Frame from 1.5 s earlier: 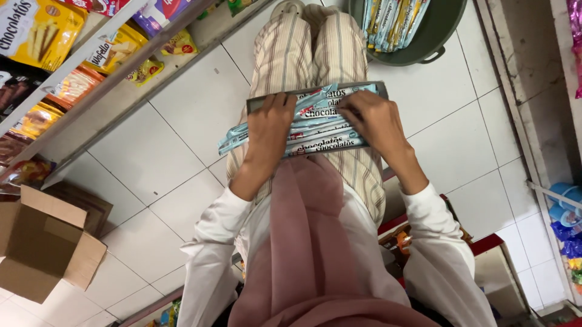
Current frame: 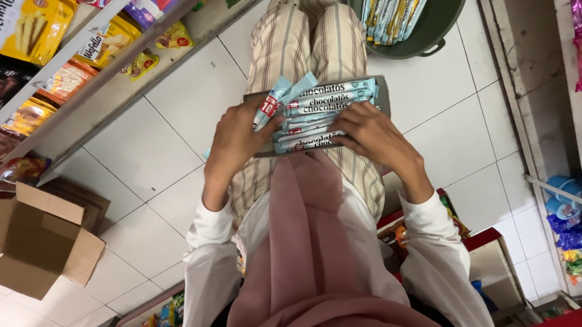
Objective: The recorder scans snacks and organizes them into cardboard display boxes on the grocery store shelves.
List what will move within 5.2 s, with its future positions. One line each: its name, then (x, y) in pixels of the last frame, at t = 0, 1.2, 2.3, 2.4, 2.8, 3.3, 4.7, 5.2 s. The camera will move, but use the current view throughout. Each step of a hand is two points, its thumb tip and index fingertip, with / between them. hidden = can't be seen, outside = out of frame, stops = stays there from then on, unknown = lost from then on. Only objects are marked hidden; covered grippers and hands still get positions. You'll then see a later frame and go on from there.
bunch of light blue Chocolatos wafer sticks: (259, 116) (277, 115) (275, 115) (276, 115) (277, 120) (277, 110) (187, 121) (193, 123)
second bunch of light blue Chocolatos wafer sticks: (323, 134) (331, 132) (339, 133) (341, 133) (358, 114) (482, 79) hidden hidden
left hand: (282, 117)/(274, 97) (295, 112)/(292, 102) (296, 115)/(291, 106) (298, 116)/(293, 108) (301, 121)/(295, 109) (299, 116)/(290, 112) (170, 121)/(176, 93) (176, 125)/(170, 84)
right hand: (334, 145)/(333, 131) (301, 142)/(295, 119) (322, 161)/(304, 136) (325, 164)/(309, 138) (358, 149)/(337, 118) (496, 75)/(496, 55) (346, 120)/(335, 112) (340, 120)/(334, 113)

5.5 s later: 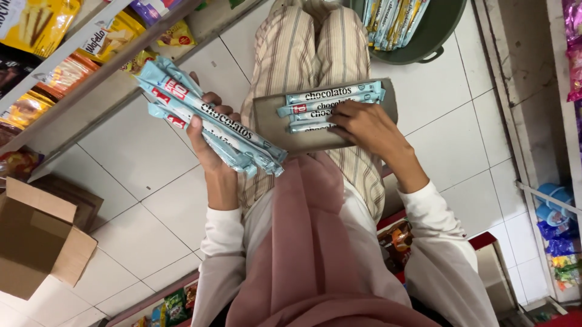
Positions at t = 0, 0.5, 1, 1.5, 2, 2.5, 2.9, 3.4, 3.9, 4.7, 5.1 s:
bunch of light blue Chocolatos wafer sticks: (209, 120) (247, 123) (271, 120) (258, 120) (212, 125) (260, 122) (268, 121) (211, 123) (153, 131) (243, 121) (243, 121)
light blue Chocolatos wafer stick: hidden hidden (294, 115) (363, 83) (328, 132) (323, 134) stops
light blue Chocolatos wafer stick: hidden hidden hidden hidden hidden hidden (292, 117) (329, 129) (325, 138) (322, 144) (322, 144)
left hand: (195, 120)/(189, 81) (244, 118)/(253, 98) (286, 124)/(279, 101) (268, 128)/(263, 106) (216, 132)/(196, 91) (272, 123)/(271, 108) (288, 126)/(282, 108) (226, 123)/(205, 93) (176, 137)/(149, 103) (266, 130)/(239, 107) (266, 131)/(239, 108)
right hand: (333, 134)/(331, 120) (334, 131)/(335, 116) (308, 146)/(305, 124) (362, 117)/(360, 103) (347, 133)/(342, 126) (336, 127)/(339, 120) (313, 138)/(310, 118) (328, 137)/(324, 123) (346, 136)/(341, 131) (335, 123)/(329, 116) (341, 109)/(339, 103)

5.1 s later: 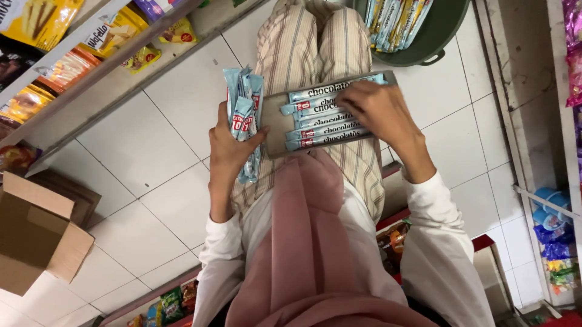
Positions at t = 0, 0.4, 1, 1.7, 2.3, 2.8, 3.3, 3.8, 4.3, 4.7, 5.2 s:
bunch of light blue Chocolatos wafer sticks: (245, 118) (245, 118) (242, 118) (215, 124) (281, 125) (230, 125) (216, 122) (240, 124) (239, 124) (250, 123) (262, 118)
light blue Chocolatos wafer stick: hidden hidden hidden hidden (303, 117) (321, 103) (319, 112) (320, 112) stops
left hand: (268, 129)/(241, 105) (264, 128)/(241, 104) (256, 134)/(238, 103) (240, 142)/(233, 125) (296, 132)/(290, 112) (253, 131)/(252, 112) (236, 119)/(235, 107) (260, 119)/(252, 105) (259, 120)/(249, 106) (267, 118)/(265, 109) (281, 112)/(271, 98)
right hand: (344, 109)/(341, 103) (338, 124)/(334, 118) (317, 138)/(305, 136) (323, 108)/(323, 98) (303, 131)/(309, 109) (336, 109)/(338, 98) (321, 122)/(315, 109) (330, 116)/(323, 107) (332, 110)/(335, 104) (335, 113)/(336, 101) (316, 126)/(308, 111)

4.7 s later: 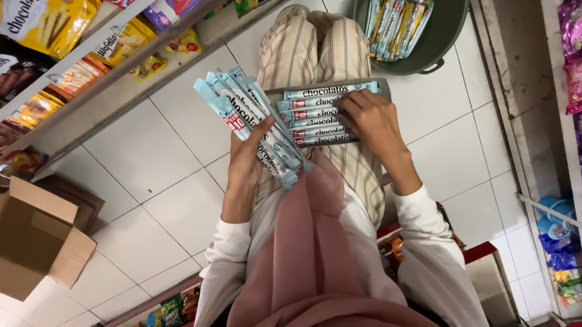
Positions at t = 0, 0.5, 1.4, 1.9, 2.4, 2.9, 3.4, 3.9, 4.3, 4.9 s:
bunch of light blue Chocolatos wafer sticks: (255, 125) (267, 120) (192, 116) (218, 118) (262, 119) (283, 127) (232, 119) (242, 125) (274, 129) (185, 127)
light blue Chocolatos wafer stick: hidden (293, 113) (329, 122) stops
light blue Chocolatos wafer stick: hidden hidden hidden hidden (280, 103) (315, 114) (328, 131) stops
light blue Chocolatos wafer stick: hidden hidden hidden hidden hidden hidden hidden hidden (286, 109) (326, 138)
left hand: (271, 121)/(269, 111) (285, 115)/(275, 101) (202, 101)/(191, 95) (226, 105)/(224, 99) (281, 112)/(274, 102) (311, 129)/(300, 114) (249, 106)/(240, 96) (253, 108)/(258, 107) (292, 120)/(292, 107) (195, 109)/(192, 102)
right hand: (337, 116)/(338, 105) (318, 128)/(311, 114) (347, 131)/(339, 114) (344, 123)/(349, 114) (336, 126)/(339, 115) (327, 126)/(326, 109) (347, 140)/(337, 130) (336, 133)/(344, 123) (306, 140)/(306, 124) (349, 141)/(341, 130)

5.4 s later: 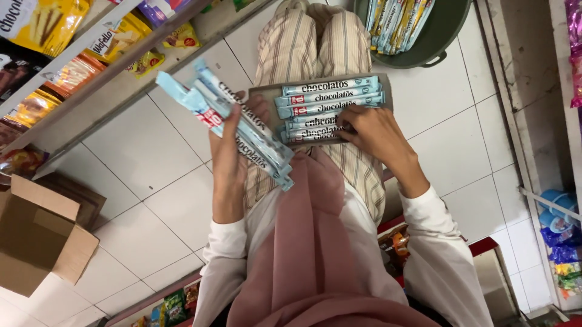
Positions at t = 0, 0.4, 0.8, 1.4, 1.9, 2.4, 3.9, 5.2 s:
bunch of light blue Chocolatos wafer sticks: (232, 127) (276, 130) (274, 131) (203, 121) (239, 120) (240, 119) (260, 124) (266, 129)
light blue Chocolatos wafer stick: hidden (290, 109) (300, 114) (320, 131) (330, 140) (329, 142) (326, 137) (326, 137)
left hand: (233, 105)/(239, 94) (290, 121)/(294, 97) (292, 126)/(294, 95) (229, 109)/(226, 106) (254, 115)/(243, 113) (255, 117)/(248, 113) (269, 106)/(277, 88) (282, 111)/(276, 102)
right hand: (340, 133)/(342, 122) (315, 135)/(313, 122) (314, 136)/(312, 119) (337, 138)/(331, 125) (348, 148)/(341, 138) (315, 146)/(310, 138) (331, 114)/(329, 107) (321, 123)/(323, 107)

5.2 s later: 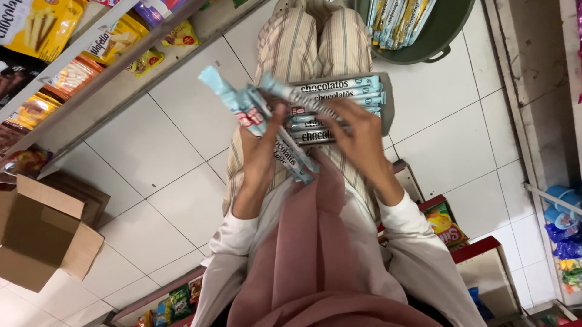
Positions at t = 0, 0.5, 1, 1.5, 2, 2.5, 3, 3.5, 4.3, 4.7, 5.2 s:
bunch of light blue Chocolatos wafer sticks: (264, 127) (247, 131) (250, 131) (253, 134) (232, 133) (255, 126) (248, 125) (172, 124) (258, 110) (261, 139) (262, 144)
light blue Chocolatos wafer stick: (307, 101) (329, 88) (329, 90) (330, 84) stops
light blue Chocolatos wafer stick: hidden (269, 122) (270, 120) (298, 110) (327, 94) stops
light blue Chocolatos wafer stick: hidden hidden hidden hidden (244, 136) (264, 130) (269, 129) (327, 103) stops
light blue Chocolatos wafer stick: hidden hidden hidden hidden hidden hidden hidden hidden hidden (254, 112) (285, 117)
left hand: (279, 109)/(274, 99) (248, 103)/(243, 90) (250, 107)/(248, 89) (261, 112)/(257, 91) (198, 107)/(202, 84) (223, 99)/(238, 82) (223, 105)/(239, 99) (165, 105)/(174, 106) (274, 116)/(277, 103) (265, 105)/(273, 85) (269, 109)/(270, 85)
right hand: (320, 120)/(321, 104) (340, 93)/(340, 79) (343, 99)/(345, 81) (313, 134)/(309, 118) (342, 102)/(337, 89) (337, 103)/(338, 92) (296, 150)/(294, 132) (358, 108)/(356, 97) (338, 113)/(340, 98) (299, 154)/(297, 138) (326, 126)/(327, 113)

